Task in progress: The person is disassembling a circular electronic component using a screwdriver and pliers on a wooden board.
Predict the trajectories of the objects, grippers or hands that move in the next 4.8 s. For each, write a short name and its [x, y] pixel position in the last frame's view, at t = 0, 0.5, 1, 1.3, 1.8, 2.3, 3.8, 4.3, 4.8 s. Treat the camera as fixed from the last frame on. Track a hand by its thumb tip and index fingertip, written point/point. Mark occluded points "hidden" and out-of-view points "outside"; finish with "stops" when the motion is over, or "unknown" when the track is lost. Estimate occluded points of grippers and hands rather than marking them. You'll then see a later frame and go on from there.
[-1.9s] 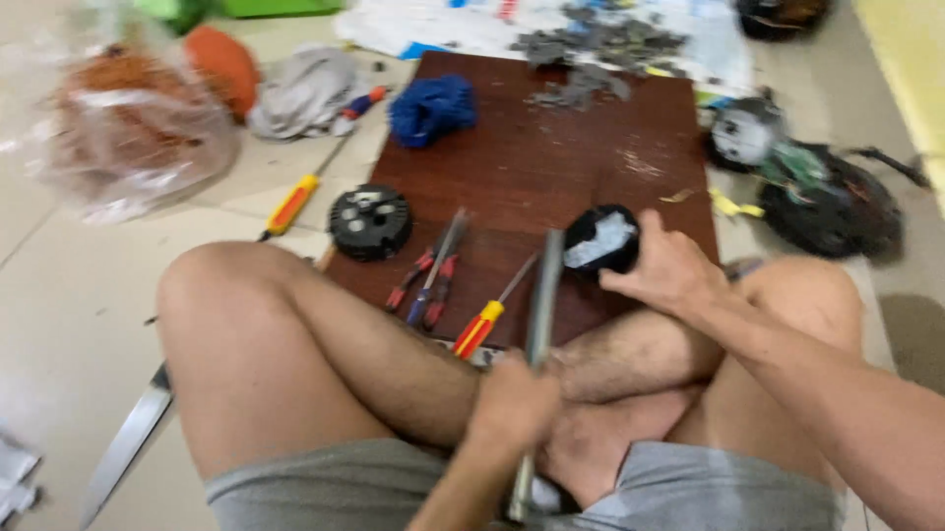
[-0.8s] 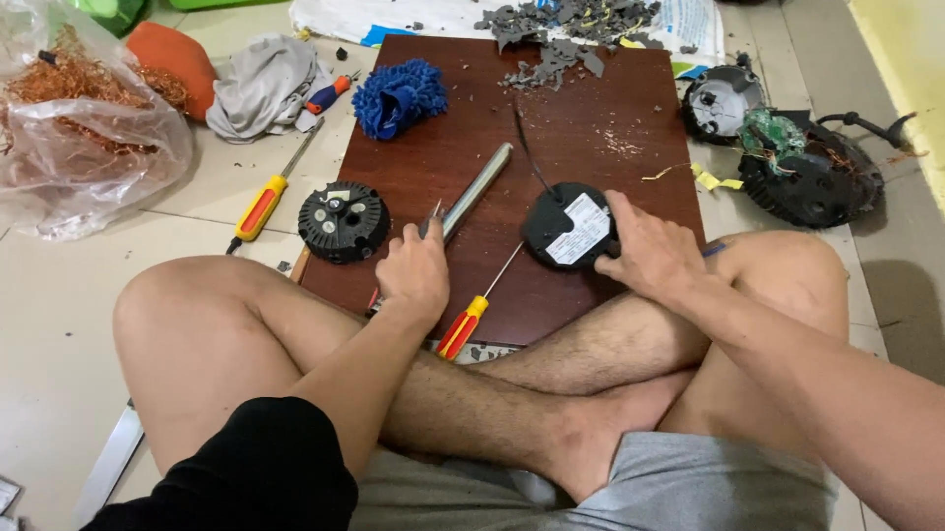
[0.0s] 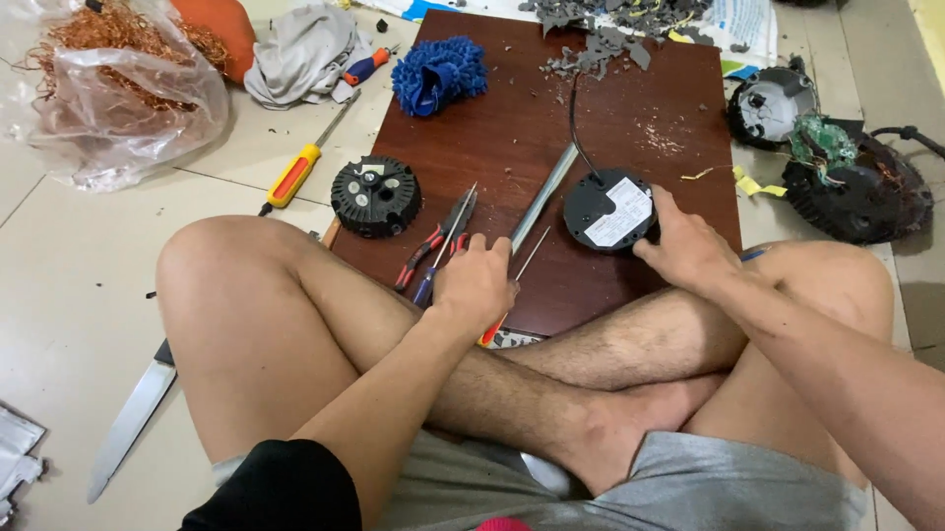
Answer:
silver metal pipe: [520, 236] [516, 235] [419, 181] [429, 190] stops
round black component with white label and wires: [610, 211] [607, 211] [606, 212] [607, 211] [608, 207] [624, 220] [603, 236] [590, 238] [588, 232]
purple-handled screwdriver: [434, 268] [434, 268] [434, 268] [434, 268] [434, 268] [452, 242] [581, 330] [532, 317] [497, 324]
left hand: [510, 286]/[497, 261] [496, 281]/[485, 266] [419, 203]/[401, 199] [413, 232]/[402, 210] [445, 260]/[438, 259] [445, 259]/[431, 244] [515, 312]/[528, 297] [500, 310]/[514, 312] [516, 317]/[533, 304]
right hand: [642, 244]/[655, 192] [644, 245]/[659, 194] [642, 245]/[656, 192] [652, 239]/[654, 193] [577, 244]/[654, 176] [616, 246]/[619, 179] [578, 279]/[605, 193] [587, 284]/[583, 199] [580, 273]/[595, 198]

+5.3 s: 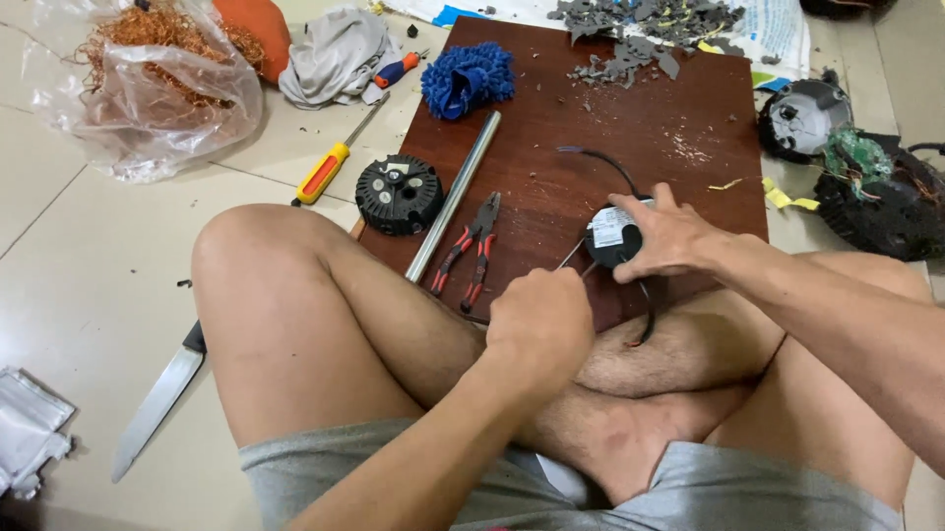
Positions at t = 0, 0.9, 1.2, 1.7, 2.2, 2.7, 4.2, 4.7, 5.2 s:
round black component with white label and wires: [617, 236] [638, 235] [647, 223] [637, 228] [622, 248] [617, 254] [643, 245] stops
purple-handled screwdriver: [576, 282] [560, 301] [572, 310] [569, 305] [562, 312] [559, 316] [551, 308] [557, 308] [552, 290]
left hand: [555, 315]/[560, 318] [543, 310]/[546, 298] [561, 327]/[566, 303] [552, 318]/[566, 298] [536, 330]/[552, 313] [536, 334]/[553, 321] [534, 326]/[544, 308] [537, 326]/[540, 308] [546, 311]/[551, 279]
right hand: [620, 279]/[615, 201] [650, 284]/[624, 226] [627, 256]/[672, 195] [613, 265]/[659, 198] [620, 297]/[630, 205] [622, 299]/[622, 210] [727, 204]/[719, 184] [750, 259]/[725, 201] [646, 219]/[623, 285]

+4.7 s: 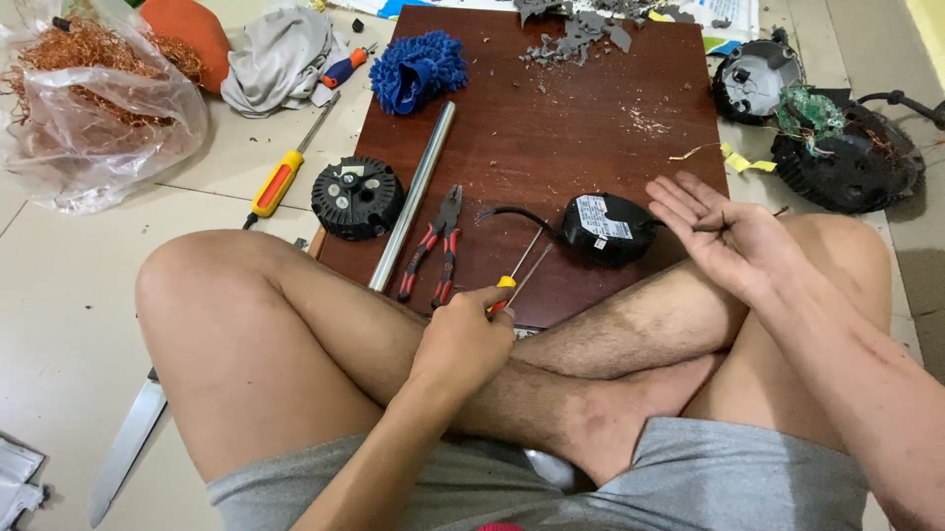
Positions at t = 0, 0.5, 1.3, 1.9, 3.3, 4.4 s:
silver metal pipe: [413, 193] [413, 193] [413, 193] [413, 193] [413, 193] [474, 209]
round black component with white label and wires: [607, 227] [607, 227] [615, 223] [618, 216] [612, 214] [637, 198]
purple-handled screwdriver: [511, 299] [488, 298] [462, 256] [514, 248] [524, 259] [524, 259]
yellow and red screwdriver: [505, 285] [505, 285] [505, 285] [514, 261] [524, 289] [524, 289]
left hand: [501, 318]/[505, 299] [506, 303]/[512, 270] [465, 276]/[457, 253] [507, 268]/[491, 276] [493, 271]/[471, 257] [468, 210]/[475, 242]
right hand: [708, 229]/[681, 174] [606, 199]/[592, 267] [636, 204]/[659, 199] [647, 193]/[664, 188] [656, 197]/[641, 201] [673, 190]/[670, 185]

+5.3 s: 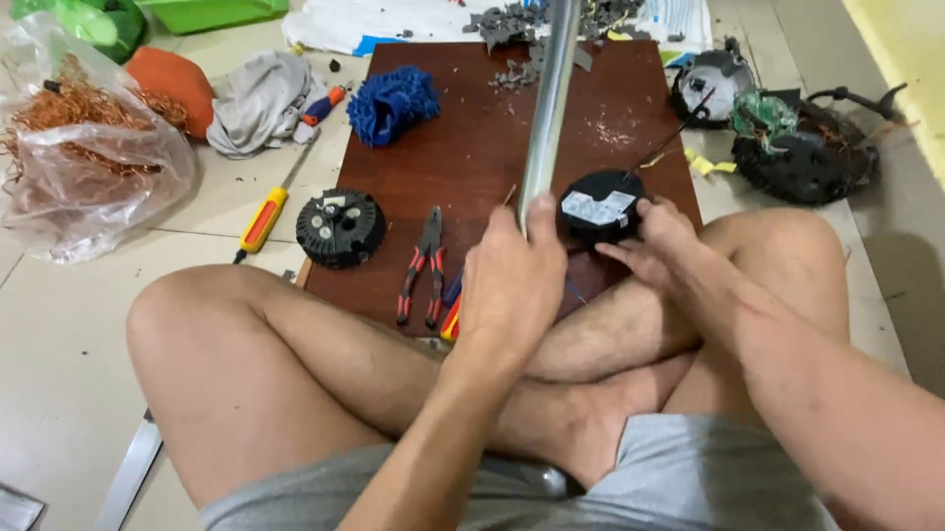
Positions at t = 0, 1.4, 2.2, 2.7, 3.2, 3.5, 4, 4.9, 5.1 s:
silver metal pipe: [534, 199] [517, 180] [529, 278] [468, 269] [473, 271] [474, 270] [419, 230] [403, 223] [403, 223]
round black component with white label and wires: [602, 207] [611, 212] [615, 234] [597, 224] [603, 225] [601, 226] [583, 234] [587, 212] [581, 219]
purple-handled screwdriver: [453, 291] [453, 291] [453, 291] [453, 291] [453, 291] [453, 291] [453, 291] [453, 291] [435, 257]
yellow and red screwdriver: [453, 319] [453, 319] [453, 319] [453, 319] [453, 319] [453, 319] [453, 319] [453, 319] [453, 285]
left hand: [545, 202]/[524, 230] [534, 183]/[520, 217] [538, 282]/[527, 312] [473, 272]/[485, 305] [482, 276]/[492, 317] [480, 280]/[489, 314] [418, 256]/[407, 238] [482, 296]/[456, 274] [467, 299]/[457, 278]
right hand: [647, 198]/[656, 194] [656, 205]/[648, 182] [653, 197]/[664, 182] [570, 243]/[616, 199] [587, 231]/[615, 201] [585, 239]/[614, 201] [569, 268]/[597, 197] [578, 251]/[606, 173] [573, 257]/[598, 179]

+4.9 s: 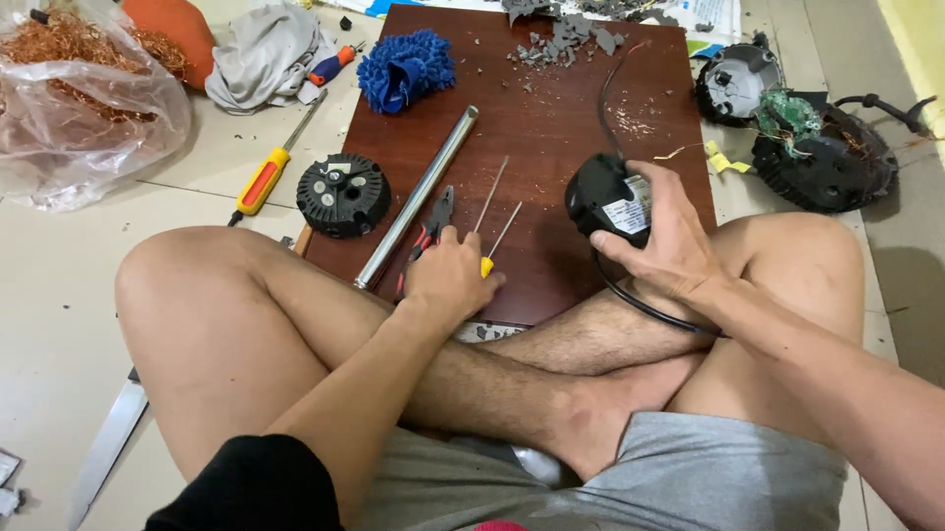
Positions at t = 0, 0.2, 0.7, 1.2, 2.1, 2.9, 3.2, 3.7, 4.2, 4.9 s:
round black component with white label and wires: [610, 201] [603, 207] [595, 217] [579, 236] [588, 231] stops
purple-handled screwdriver: [475, 230] [472, 239] [474, 232] [416, 242] [474, 224] [451, 266] [457, 251] [478, 233] [495, 221] [473, 255]
yellow and red screwdriver: [486, 267] [482, 269] [479, 238] [458, 272] [405, 263] stops
left hand: [491, 280]/[465, 255] [474, 282]/[465, 259] [473, 245]/[470, 243] [478, 273]/[488, 272] [477, 270]/[466, 247] [478, 266]/[479, 273] [468, 266]/[461, 268] [469, 253]/[465, 261] [470, 251]/[471, 255] [482, 280]/[475, 291]
right hand: [597, 240]/[633, 160] [591, 246]/[623, 167] [583, 265]/[609, 173] [585, 288]/[581, 188] [617, 281]/[584, 187] [580, 262]/[603, 181] [580, 264]/[603, 182] [578, 264]/[601, 181] [577, 265]/[603, 181] [585, 273]/[600, 188]

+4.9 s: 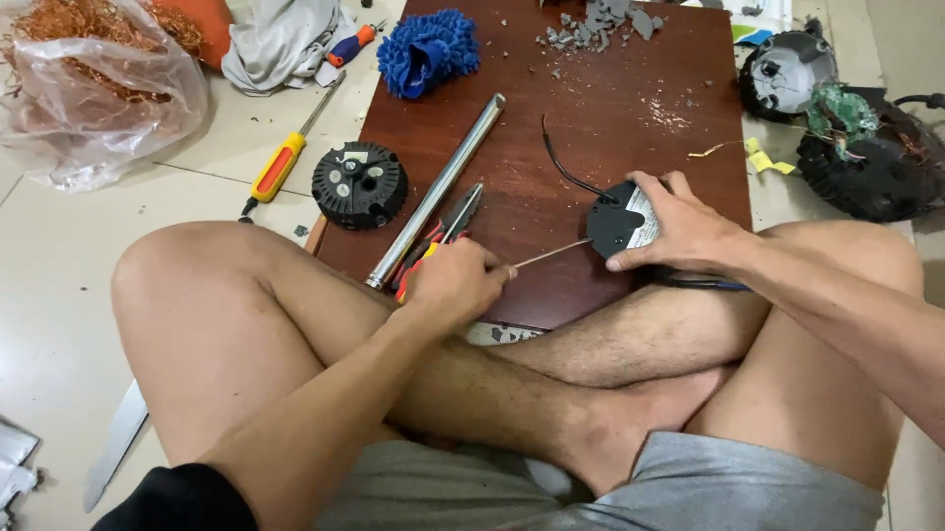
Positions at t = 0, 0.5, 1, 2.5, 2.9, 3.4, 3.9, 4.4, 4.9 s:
purple-handled screwdriver: [508, 270] [513, 274] [517, 277] [520, 288] stops
small knife: hidden hidden hidden [283, 143] [538, 244] [540, 242] [543, 246] [526, 254] [552, 239]
round black finned housing: [359, 184] [359, 184] [359, 184] [353, 183] [318, 174] stops
left hand: [504, 274]/[497, 284] [570, 258]/[573, 261] [523, 284]/[519, 297] [303, 177]/[288, 183] [503, 258]/[501, 264] [511, 247]/[499, 256] [515, 249]/[502, 265] [517, 255]/[501, 255] [549, 259]/[537, 266]
right hand: [611, 268]/[631, 178] [611, 277]/[632, 181] [617, 266]/[641, 178] [614, 261]/[653, 173] stops

